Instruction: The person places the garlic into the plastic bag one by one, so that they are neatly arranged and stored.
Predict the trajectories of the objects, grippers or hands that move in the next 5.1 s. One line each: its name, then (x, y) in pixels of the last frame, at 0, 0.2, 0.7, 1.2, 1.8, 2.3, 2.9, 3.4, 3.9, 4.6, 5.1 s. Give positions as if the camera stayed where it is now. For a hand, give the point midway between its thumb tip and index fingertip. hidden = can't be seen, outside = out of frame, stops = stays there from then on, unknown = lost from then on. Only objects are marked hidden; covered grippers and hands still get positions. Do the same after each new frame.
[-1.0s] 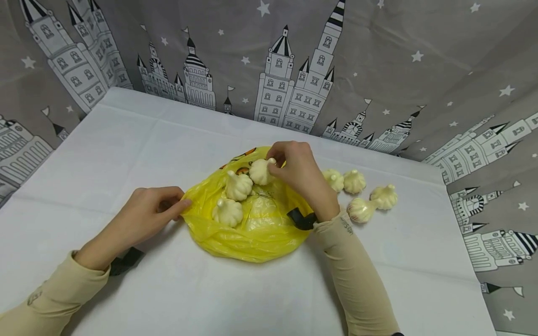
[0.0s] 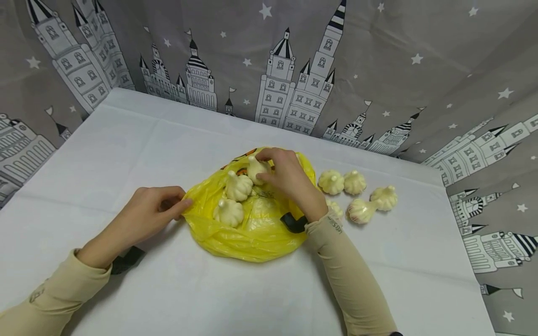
white garlic bulb: (360, 212) (360, 212) (360, 212) (360, 212) (360, 212) (360, 212) (360, 212) (359, 211) (365, 207) (366, 196) (351, 193)
right hand: (246, 167) (248, 164) (253, 165) (270, 177) (316, 184) (357, 194) (367, 197) (360, 203) (366, 200) (370, 188) (354, 186)

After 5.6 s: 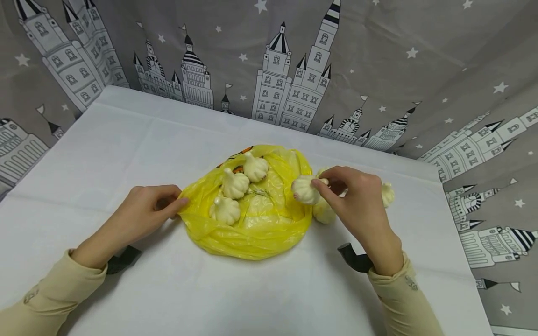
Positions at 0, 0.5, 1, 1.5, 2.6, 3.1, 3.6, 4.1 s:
white garlic bulb: (306, 189) (268, 199) (258, 204) (251, 216) (254, 222) (251, 224) (255, 222) (255, 221)
right hand: (305, 183) (264, 190) (254, 197) (245, 210) (253, 226) (244, 230) (249, 224) (254, 219)

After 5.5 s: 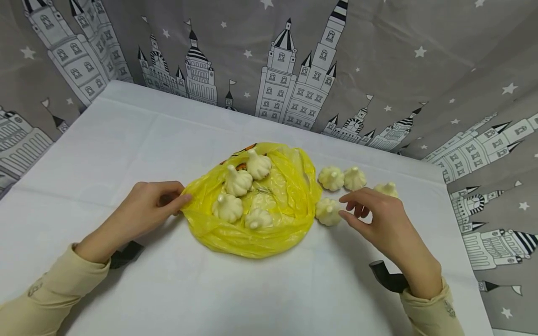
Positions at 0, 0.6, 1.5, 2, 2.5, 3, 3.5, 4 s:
white garlic bulb: (329, 212) (329, 212) (324, 213) (325, 214) (326, 216) (328, 209) (323, 200) (303, 196)
right hand: (331, 210) (330, 208) (315, 212) (316, 211) (316, 211) (321, 206) (316, 198) (295, 193)

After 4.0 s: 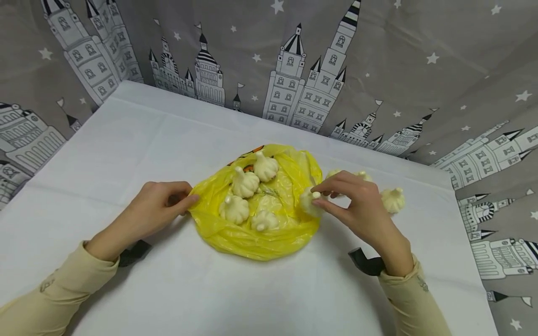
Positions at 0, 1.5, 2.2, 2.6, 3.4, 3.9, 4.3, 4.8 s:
white garlic bulb: (312, 203) (267, 199) stops
right hand: (304, 199) (255, 195) (259, 189) (267, 183) (314, 179) (375, 172) (391, 174) (382, 185)

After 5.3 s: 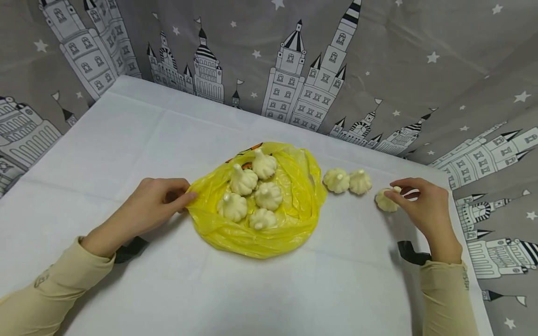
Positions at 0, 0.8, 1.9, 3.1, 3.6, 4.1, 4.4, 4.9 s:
white garlic bulb: (388, 199) (391, 195) (384, 182) (316, 159) (297, 164) (289, 172) stops
right hand: (378, 188) (383, 185) (378, 171) (307, 150) (285, 155) (275, 162) (274, 162) (277, 156)

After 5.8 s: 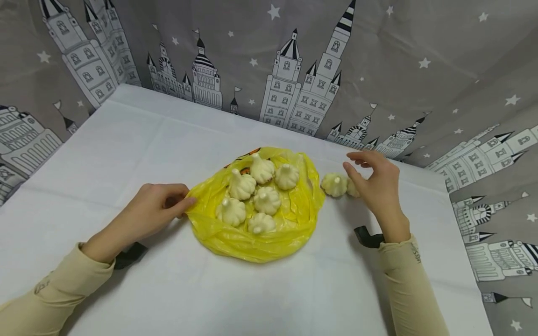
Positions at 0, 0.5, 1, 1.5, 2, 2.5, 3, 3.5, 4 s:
white garlic bulb: (354, 188) (354, 188) (354, 188) (358, 184) (360, 180) (364, 177) (354, 177) (325, 185) (300, 195)
right hand: (337, 160) (354, 167) (348, 176) (345, 176) (352, 173) (356, 170) (351, 170) (317, 179) (291, 191)

